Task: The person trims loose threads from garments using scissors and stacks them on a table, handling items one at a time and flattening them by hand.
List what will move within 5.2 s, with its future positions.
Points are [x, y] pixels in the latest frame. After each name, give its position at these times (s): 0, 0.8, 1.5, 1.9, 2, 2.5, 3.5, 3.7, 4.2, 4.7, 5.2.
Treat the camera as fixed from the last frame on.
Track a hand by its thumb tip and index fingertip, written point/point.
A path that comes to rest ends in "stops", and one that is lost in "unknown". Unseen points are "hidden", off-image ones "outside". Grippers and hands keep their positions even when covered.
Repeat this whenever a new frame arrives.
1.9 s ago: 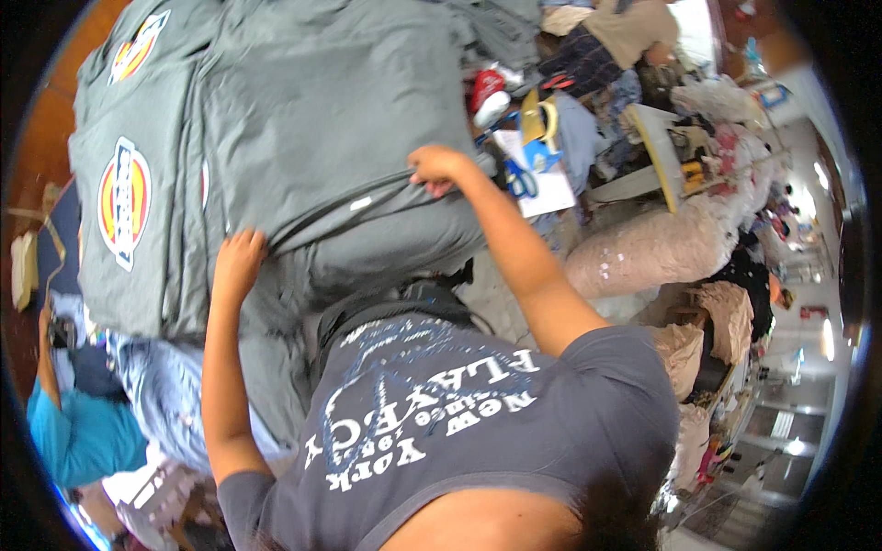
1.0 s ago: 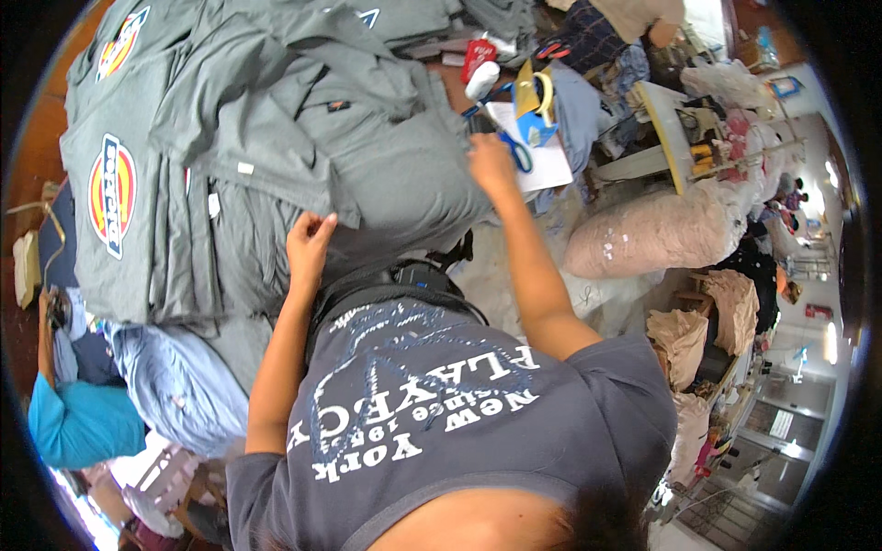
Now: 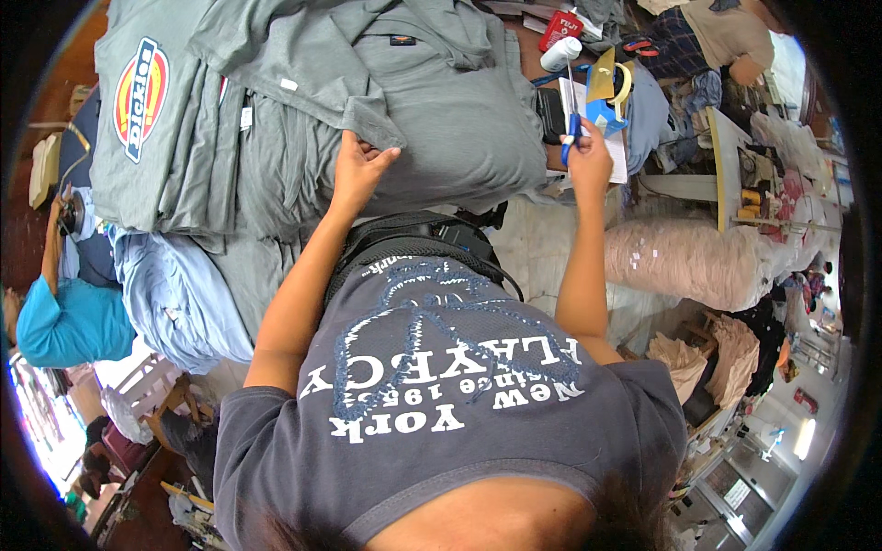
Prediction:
blue-handled scissors: [573, 124] [429, 157] [430, 157] [424, 151] [426, 152] [419, 143] [405, 139] [406, 139] [403, 134] stops
left hand: [396, 148]/[375, 118] [386, 144]/[359, 106] [380, 139]/[362, 111] [383, 140]/[367, 111] [378, 135]/[363, 112] [372, 131]/[360, 111] [359, 128]/[348, 111] [362, 127]/[344, 108] [361, 126]/[335, 102] [356, 119]/[334, 97] [345, 114]/[319, 95]
right hand: [562, 142]/[572, 122] [431, 196]/[441, 153] [436, 195]/[444, 151] [431, 185]/[435, 143] [434, 187]/[438, 145] [424, 179]/[430, 137] [409, 173]/[417, 127] [412, 171]/[418, 129] stops

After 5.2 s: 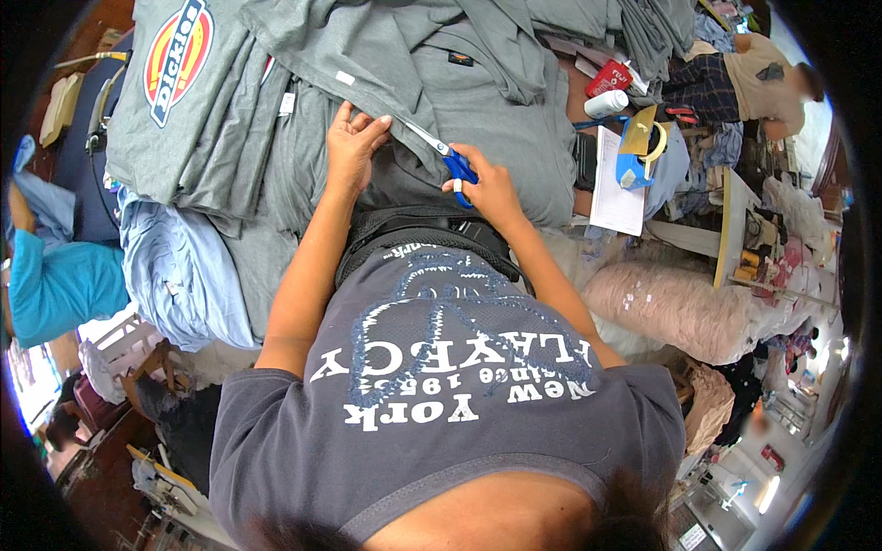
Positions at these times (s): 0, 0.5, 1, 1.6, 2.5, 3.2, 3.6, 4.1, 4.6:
grey T-shirt: [358, 48] [361, 43] [360, 41] [357, 39] [359, 42] [362, 39] [428, 54] [416, 62] [429, 77]
blue-handled scissors: [446, 153] [442, 145] [435, 136] [427, 128] [423, 123] [575, 147] [606, 165] [609, 179] [609, 179]
left hand: [392, 122]/[366, 95] [388, 116]/[357, 90] [388, 117]/[352, 89] [389, 118]/[362, 84] [374, 105]/[357, 84] [339, 82]/[331, 73] [495, 203]/[515, 181] [354, 113]/[353, 105] [383, 106]/[385, 117]
right hand: [446, 186]/[459, 147] [439, 178]/[453, 140] [432, 170]/[445, 130] [425, 161]/[439, 122] [420, 156]/[433, 113] [576, 171]/[583, 143] [617, 189]/[619, 177] [442, 100]/[441, 87] [459, 161]/[466, 140]

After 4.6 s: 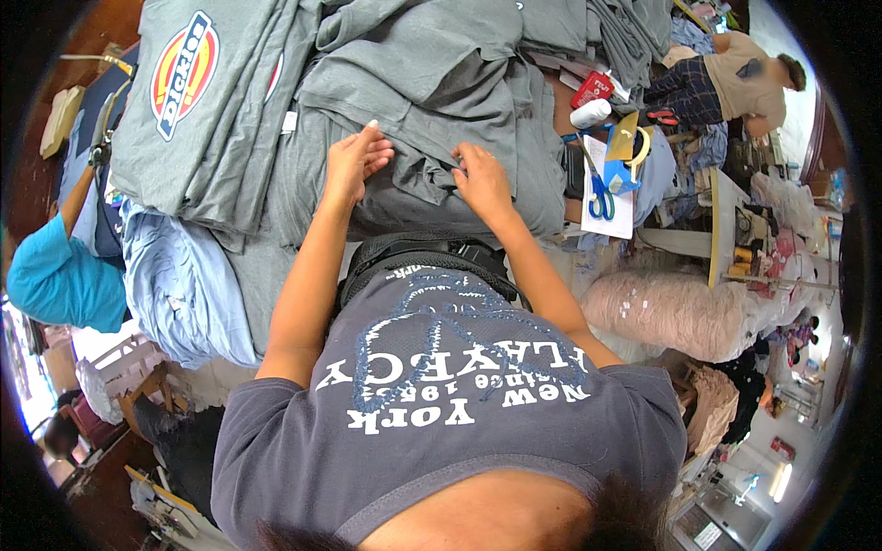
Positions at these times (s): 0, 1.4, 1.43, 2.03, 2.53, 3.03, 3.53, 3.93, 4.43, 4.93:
grey T-shirt: [420, 96] [426, 86] [424, 86] [427, 88] [416, 85] [411, 76] [413, 74] [395, 89] [439, 64] [516, 142]
left hand: [378, 125]/[380, 136] [377, 119]/[376, 119] [378, 118]/[376, 118] [397, 117]/[398, 118] [382, 113]/[389, 118] [382, 119]/[382, 126] [427, 175]/[426, 161] [343, 159]/[343, 111] [357, 114]/[271, 74] [379, 160]/[369, 156]
right hand: [452, 176]/[458, 156] [624, 179]/[622, 180] [623, 180]/[621, 182] [630, 194]/[629, 197] [477, 129]/[494, 90] [399, 123]/[417, 100] [469, 68]/[458, 58] [431, 104]/[435, 72] [560, 63]/[571, 49] [709, 175]/[729, 162]

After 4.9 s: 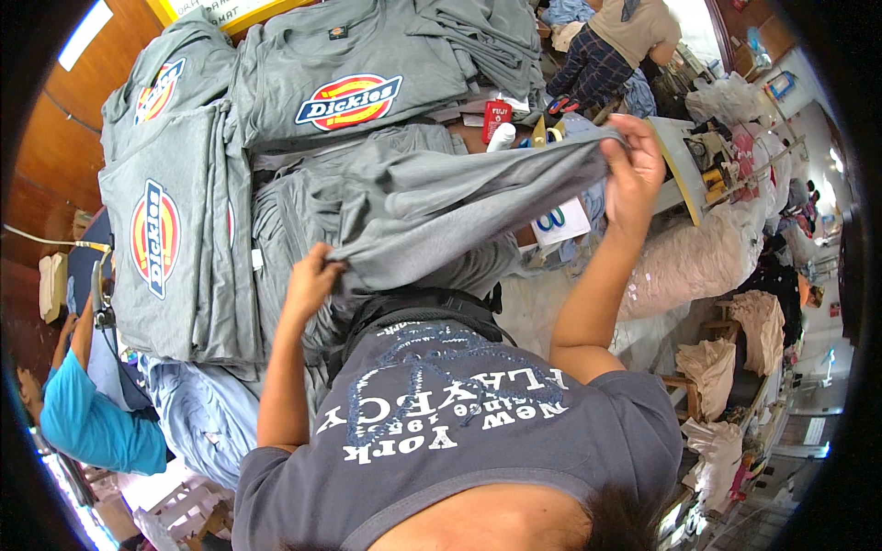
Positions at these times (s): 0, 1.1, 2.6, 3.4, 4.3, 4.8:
grey T-shirt: [434, 207] [381, 210] [443, 114] [534, 215] [562, 259] [614, 240]
left hand: [342, 265]/[333, 264] [209, 179]/[214, 193] [175, 23]/[196, 2] [566, 217]/[556, 138] [567, 236]/[576, 210] [571, 313]/[582, 289]
right hand: [605, 140]/[618, 116] [598, 130]/[587, 114] [741, 133]/[732, 119] [585, 149]/[572, 139] [614, 229]/[607, 207] [577, 200]/[575, 189]

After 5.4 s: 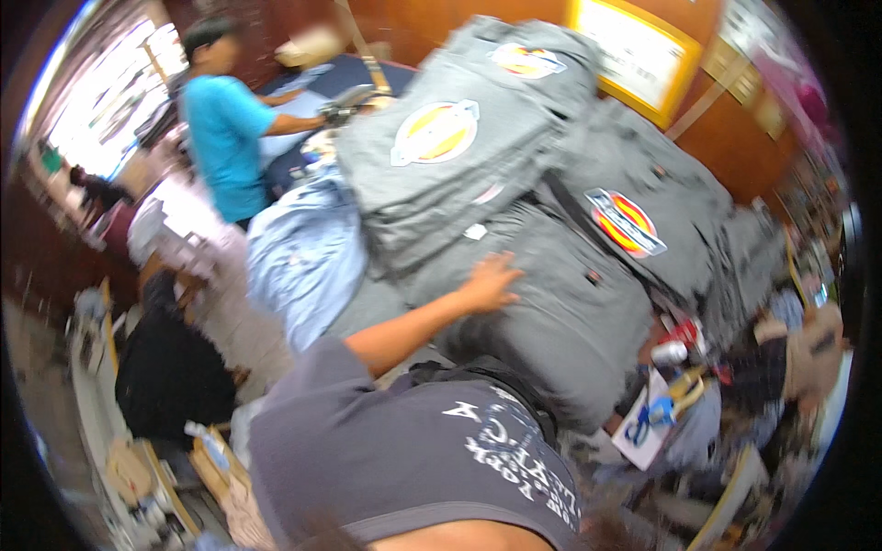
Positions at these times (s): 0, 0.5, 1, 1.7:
grey T-shirt: [752, 368] [781, 313] [732, 255] hidden
left hand: [515, 300]/[521, 273] [496, 311]/[501, 273] [494, 309]/[498, 271] [467, 321]/[461, 308]
right hand: [663, 484]/[674, 475] [784, 307]/[787, 284] [673, 284]/[676, 271] [604, 415]/[620, 418]

